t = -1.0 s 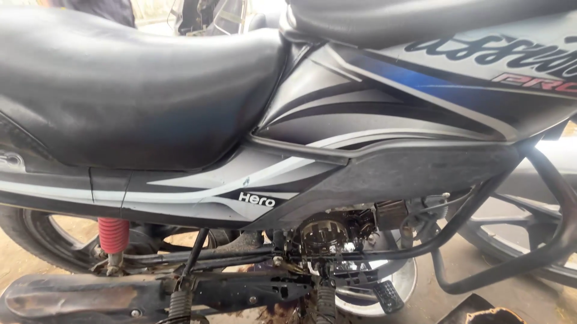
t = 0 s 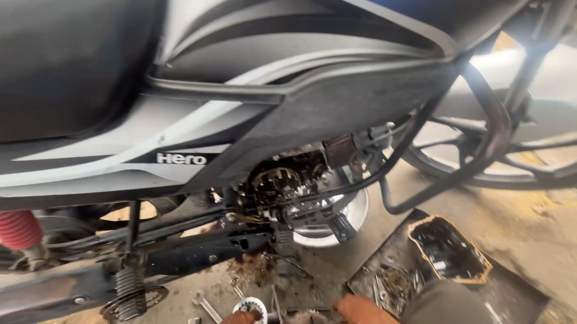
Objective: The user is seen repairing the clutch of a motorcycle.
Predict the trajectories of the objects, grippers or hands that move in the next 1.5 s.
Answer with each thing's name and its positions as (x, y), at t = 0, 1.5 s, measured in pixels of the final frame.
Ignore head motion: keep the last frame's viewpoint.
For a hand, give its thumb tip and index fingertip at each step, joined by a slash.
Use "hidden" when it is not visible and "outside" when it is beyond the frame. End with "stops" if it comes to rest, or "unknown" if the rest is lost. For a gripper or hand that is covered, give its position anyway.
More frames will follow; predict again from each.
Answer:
left hand: (256, 322)/(259, 313) outside/(259, 314)

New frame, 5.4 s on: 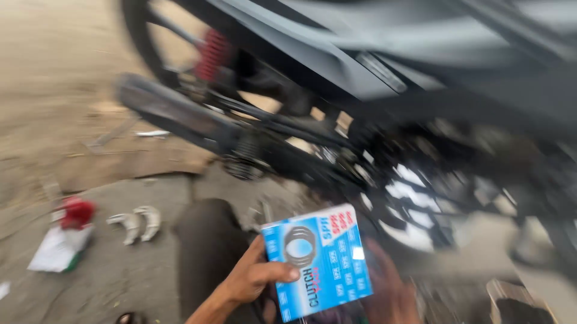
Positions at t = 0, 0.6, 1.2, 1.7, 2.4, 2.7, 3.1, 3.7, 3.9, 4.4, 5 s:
blue clutch plate box: (317, 262) (329, 294) (319, 303) (313, 303) outside (321, 317) (321, 314) (321, 300) (318, 301) (306, 284) (270, 192)
blue printed plastic bag: hidden hidden hidden hidden hidden hidden hidden hidden hidden (342, 294) (334, 283)
left hand: (287, 264)/(297, 232) outside/(345, 244) outside/(349, 261) outside/(332, 260) outside/(343, 289) outside/(345, 274) outside/(342, 271) outside/(339, 261) outside/(335, 262) (299, 312)/(333, 252) (328, 273)/(332, 248)

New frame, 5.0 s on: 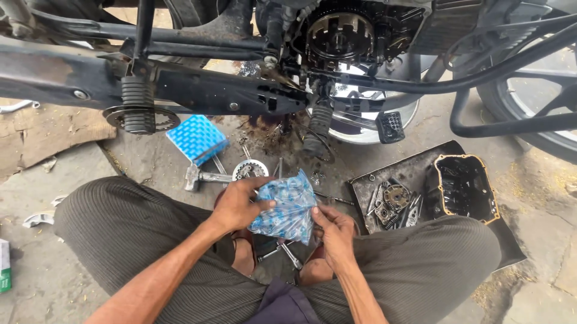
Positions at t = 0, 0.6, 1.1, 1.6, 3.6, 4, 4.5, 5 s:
blue printed plastic bag: (285, 209) (268, 212) (269, 215) (271, 217) hidden (277, 219) (271, 209) (281, 208)
left hand: (274, 204)/(273, 177) (268, 184)/(251, 187) (266, 181)/(252, 205) (264, 179)/(262, 194) (204, 203)/(203, 165) (277, 196)/(278, 191) (265, 186)/(269, 194) (271, 189)/(267, 189)
right hand: (314, 211)/(312, 206) (299, 220)/(296, 213) (299, 222)/(298, 217) (303, 218)/(299, 219) unknown

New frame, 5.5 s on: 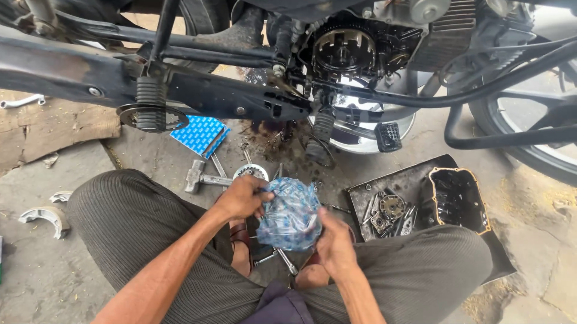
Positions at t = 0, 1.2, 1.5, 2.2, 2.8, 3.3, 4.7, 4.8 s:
dirty purple rag: hidden (291, 226) (283, 281) (298, 273) stops
blue printed plastic bag: (289, 214) (264, 174) stops
stack of clutch friction plates: hidden (236, 168) (250, 166) (258, 172) (260, 174) (274, 195) (279, 200) (280, 200)
toothed silver clutch hub: hidden hidden (315, 221) (312, 210) (415, 150) (413, 138) (399, 140) (400, 140)
left hand: (275, 197)/(272, 193) (229, 172)/(232, 170) (240, 172)/(238, 162) (252, 173)/(248, 164) (255, 176)/(253, 166) (248, 182)/(249, 171) (272, 195)/(273, 190) (273, 195)/(273, 190)
right hand: (319, 213)/(313, 210) (299, 233)/(303, 212) (294, 283)/(290, 262) (302, 214)/(322, 201) (392, 163)/(432, 147) (380, 163)/(396, 156) (428, 147)/(428, 148) (432, 151)/(431, 152)

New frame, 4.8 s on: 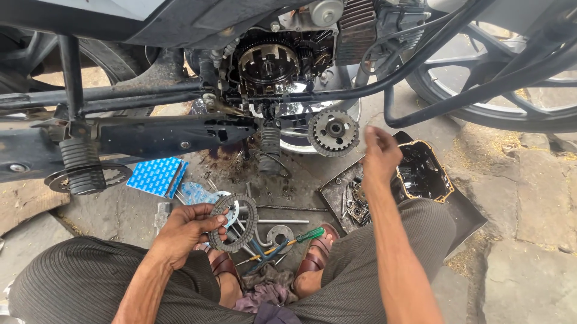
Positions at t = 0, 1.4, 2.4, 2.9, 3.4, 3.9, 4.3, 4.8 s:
stack of clutch friction plates: (233, 222) (256, 149) (265, 141) (268, 142) (303, 161) (294, 153) (259, 144) (235, 145)
single clutch friction plate: hidden hidden hidden hidden hidden (320, 146) (332, 133) (328, 133)
left hand: (223, 220)/(225, 215) (301, 159)/(292, 138) (306, 133)/(294, 144) (306, 132)/(299, 141) (290, 137)/(315, 150) (271, 129)/(301, 138) (227, 122)/(262, 126) (190, 129)/(237, 129)
right hand: (363, 134)/(364, 135) (360, 132)/(360, 128) (355, 131)/(351, 129) (356, 136)/(362, 128) (326, 153)/(323, 145) (347, 141)/(344, 135) (357, 131)/(359, 128) (365, 133)/(368, 130)

